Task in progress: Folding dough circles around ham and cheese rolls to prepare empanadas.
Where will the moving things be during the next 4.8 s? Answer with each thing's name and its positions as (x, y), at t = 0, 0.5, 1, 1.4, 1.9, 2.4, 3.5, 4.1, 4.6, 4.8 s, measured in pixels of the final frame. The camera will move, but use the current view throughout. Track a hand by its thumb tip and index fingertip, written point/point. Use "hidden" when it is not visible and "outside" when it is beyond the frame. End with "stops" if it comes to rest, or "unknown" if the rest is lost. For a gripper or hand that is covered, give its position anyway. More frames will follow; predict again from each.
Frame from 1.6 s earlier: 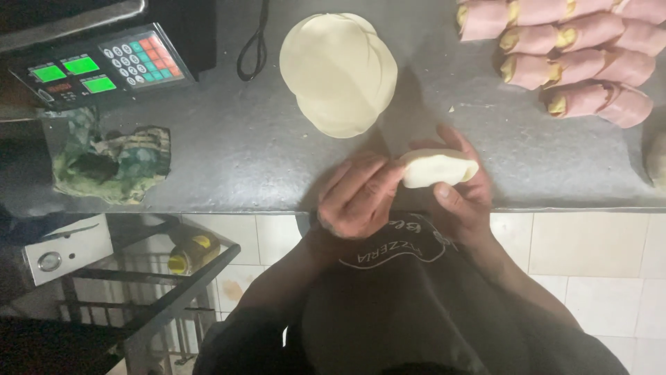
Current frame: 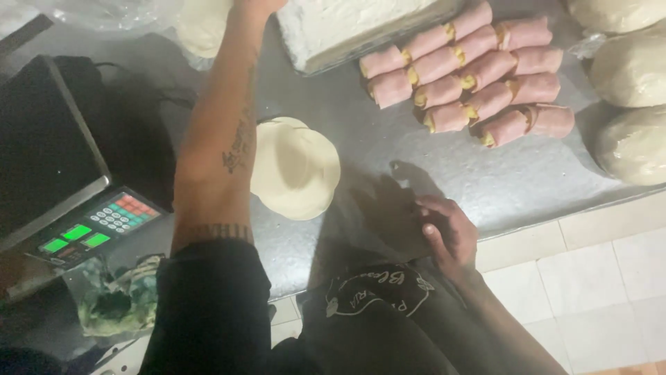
round dough wrapper: (284, 167) (284, 167) (284, 167) (280, 166) (280, 163) (268, 157) (523, 287) (359, 273) (326, 235) (287, 256)
thin dough scrap: hidden hidden hidden hidden (251, 146) (194, 164) stops

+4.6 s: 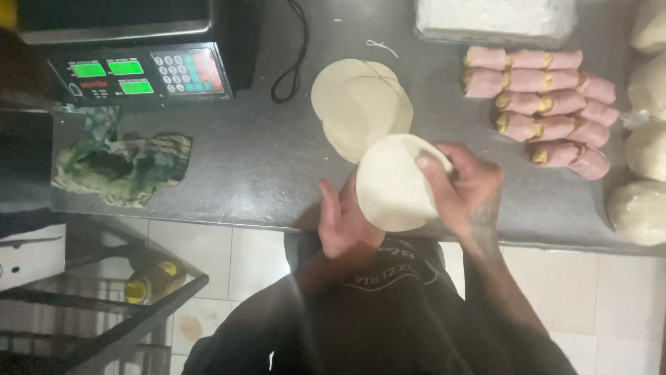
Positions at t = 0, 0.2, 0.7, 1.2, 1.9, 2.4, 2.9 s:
round dough wrapper: (399, 182) (372, 182) (387, 188) (390, 196) (384, 206) (395, 198) (401, 212)
left hand: (319, 178)/(388, 155) (303, 178)/(376, 136) (388, 196)/(389, 152) (380, 198)/(386, 182) (381, 199)/(381, 189) (384, 200)/(393, 175) (398, 212)/(403, 197)
right hand: (424, 156)/(428, 151) (400, 194)/(395, 178) (405, 207)/(407, 172) (402, 186)/(404, 167) (410, 173)/(414, 172) (420, 196)/(396, 186) (425, 194)/(426, 188)

